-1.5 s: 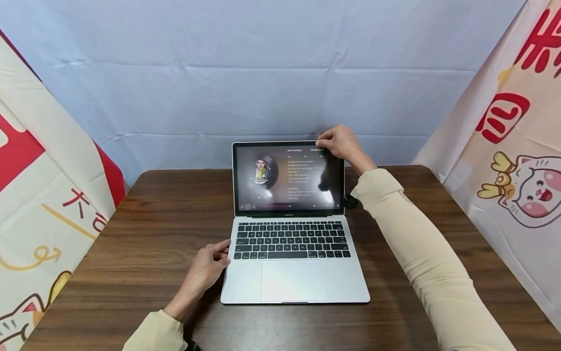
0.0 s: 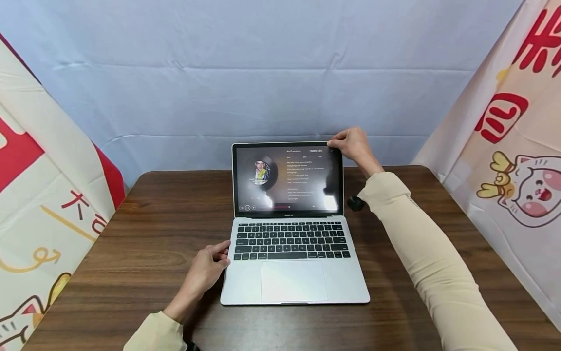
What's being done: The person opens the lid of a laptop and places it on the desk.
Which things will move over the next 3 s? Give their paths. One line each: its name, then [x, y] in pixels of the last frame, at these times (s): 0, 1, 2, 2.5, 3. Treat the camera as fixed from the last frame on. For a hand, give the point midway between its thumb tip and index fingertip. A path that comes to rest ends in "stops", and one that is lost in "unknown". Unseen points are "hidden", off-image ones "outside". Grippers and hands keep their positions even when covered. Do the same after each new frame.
right hand: [336, 142] [344, 141] [347, 141] stops

